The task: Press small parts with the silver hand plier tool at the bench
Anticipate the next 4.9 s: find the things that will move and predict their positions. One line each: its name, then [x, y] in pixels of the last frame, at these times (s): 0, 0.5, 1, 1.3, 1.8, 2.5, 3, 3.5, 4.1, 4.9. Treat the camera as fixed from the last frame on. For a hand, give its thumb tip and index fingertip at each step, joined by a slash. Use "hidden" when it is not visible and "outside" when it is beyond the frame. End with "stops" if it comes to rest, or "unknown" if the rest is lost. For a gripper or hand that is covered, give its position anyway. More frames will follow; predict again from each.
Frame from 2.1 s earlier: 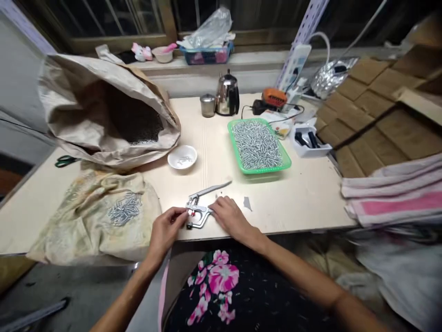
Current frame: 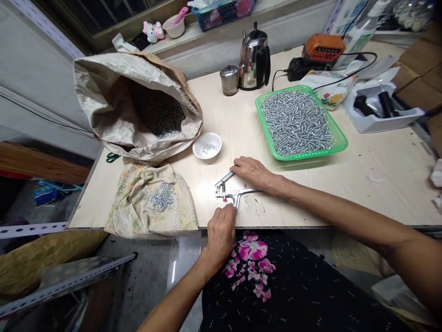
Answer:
silver hand press pliers: [233, 190] [230, 191] [228, 192] [228, 192] [228, 194] [229, 192] [238, 189] [244, 187] [245, 189] [226, 193]
left hand: [232, 214]/[238, 210] [225, 205]/[225, 207] [224, 202]/[221, 205] [223, 203]/[222, 207] [223, 204]/[222, 210] [224, 203]/[222, 210] [238, 199]/[236, 182] [247, 195]/[245, 180] [250, 191]/[246, 191] [215, 197]/[212, 200]
right hand: [239, 170]/[236, 175] [237, 184]/[236, 183] [241, 191]/[241, 195] [241, 192]/[242, 196] [239, 197]/[238, 192] [244, 196]/[236, 176] [243, 196]/[239, 181] [252, 194]/[250, 180] [248, 188]/[254, 190] [243, 201]/[241, 199]

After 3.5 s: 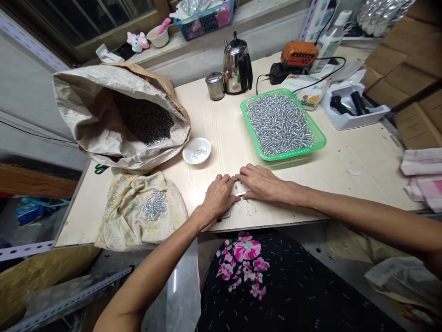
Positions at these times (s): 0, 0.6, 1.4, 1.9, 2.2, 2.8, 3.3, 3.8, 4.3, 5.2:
silver hand press pliers: [235, 190] [236, 191] [218, 197] [222, 195] [224, 193] [223, 192] [224, 192] [221, 189] [222, 192] [223, 195]
small metal pin: hidden hidden hidden [214, 207] [193, 165] hidden hidden hidden hidden hidden
small metal pin: hidden hidden hidden hidden hidden hidden hidden hidden [208, 203] [217, 206]
left hand: [238, 198]/[235, 183] [241, 193]/[237, 193] [207, 202]/[204, 205] [216, 202]/[212, 211] [192, 164]/[196, 167] [159, 203]/[161, 205] [163, 203]/[166, 202] [161, 206]/[164, 209] [207, 203]/[207, 205] [224, 207]/[217, 212]
right hand: [243, 196]/[240, 183] [239, 190]/[245, 192] [235, 204]/[233, 202] [244, 193]/[242, 198] [244, 193]/[242, 196] [241, 197]/[240, 194] [237, 198]/[235, 192] [234, 190]/[234, 194] [237, 193]/[235, 198] [235, 194]/[235, 198]

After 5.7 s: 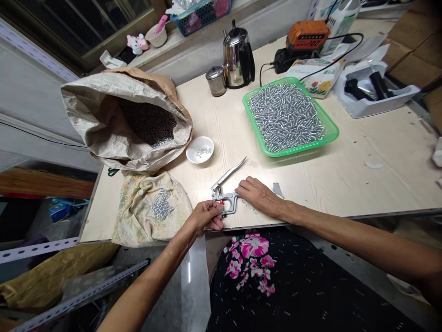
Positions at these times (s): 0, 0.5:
right hand: [240, 194]/[241, 197] [231, 175]/[229, 177]

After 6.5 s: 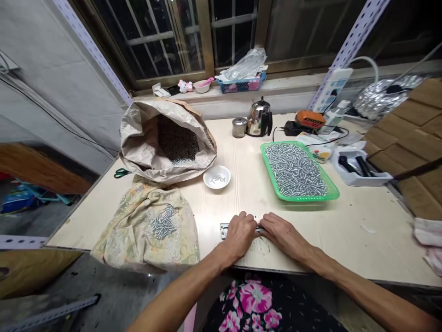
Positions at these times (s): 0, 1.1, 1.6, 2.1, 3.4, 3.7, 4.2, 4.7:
silver hand press pliers: [254, 230] [230, 222] [230, 226] [236, 233] [241, 223] stops
left hand: [260, 232]/[252, 230] [179, 217]/[176, 218] [177, 217]/[177, 220] [179, 216]/[178, 215] [229, 233]/[229, 235] [225, 234]/[228, 234] [233, 229]/[229, 234] [234, 231]/[230, 236]
right hand: [260, 226]/[263, 233] [231, 238]/[226, 241] [228, 235]/[228, 242] [222, 183]/[216, 174] [257, 223]/[256, 227] stops

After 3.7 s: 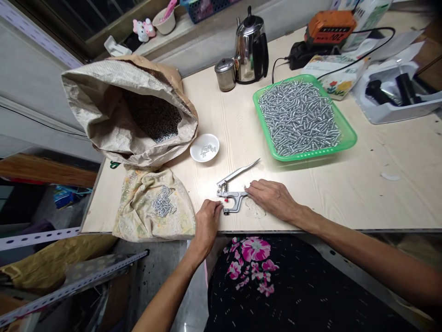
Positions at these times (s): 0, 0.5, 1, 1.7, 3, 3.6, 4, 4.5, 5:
silver hand press pliers: [234, 193] [234, 193] [233, 191] [233, 196] [228, 196] [232, 196] [242, 190] [249, 189] [247, 191]
left hand: [220, 205]/[223, 204] [226, 201]/[224, 204] [227, 202]/[225, 206] [229, 205]/[225, 209] [226, 208]/[227, 212] [227, 208]/[226, 214] [242, 201]/[241, 183] [251, 199]/[249, 183] [252, 197]/[247, 188]
right hand: [252, 190]/[252, 195] [253, 191]/[251, 196] [254, 191]/[251, 196] [253, 194]/[248, 196] [249, 203]/[238, 173] [248, 198]/[240, 176] [247, 196]/[243, 183] [256, 196]/[253, 185] [253, 194]/[252, 187]

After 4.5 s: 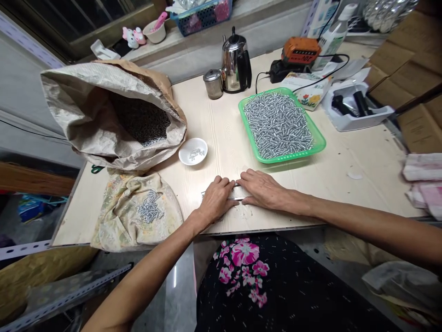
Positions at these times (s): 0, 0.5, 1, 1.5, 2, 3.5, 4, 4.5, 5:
silver hand press pliers: [236, 192] [235, 194] [216, 207] [222, 203] [221, 204] [221, 203] stops
small metal pin: hidden hidden hidden hidden hidden [181, 205] [203, 210] [214, 212] [214, 211]
left hand: [238, 201]/[236, 186] [239, 199]/[235, 191] [210, 215]/[204, 223] [191, 196]/[191, 200] [150, 197]/[153, 199] [176, 208]/[182, 206] [203, 213]/[203, 214] [218, 211]/[213, 215] [219, 210]/[213, 215]
right hand: [243, 199]/[240, 188] [240, 196]/[239, 190] [227, 210]/[222, 205] [232, 204]/[229, 205] stops

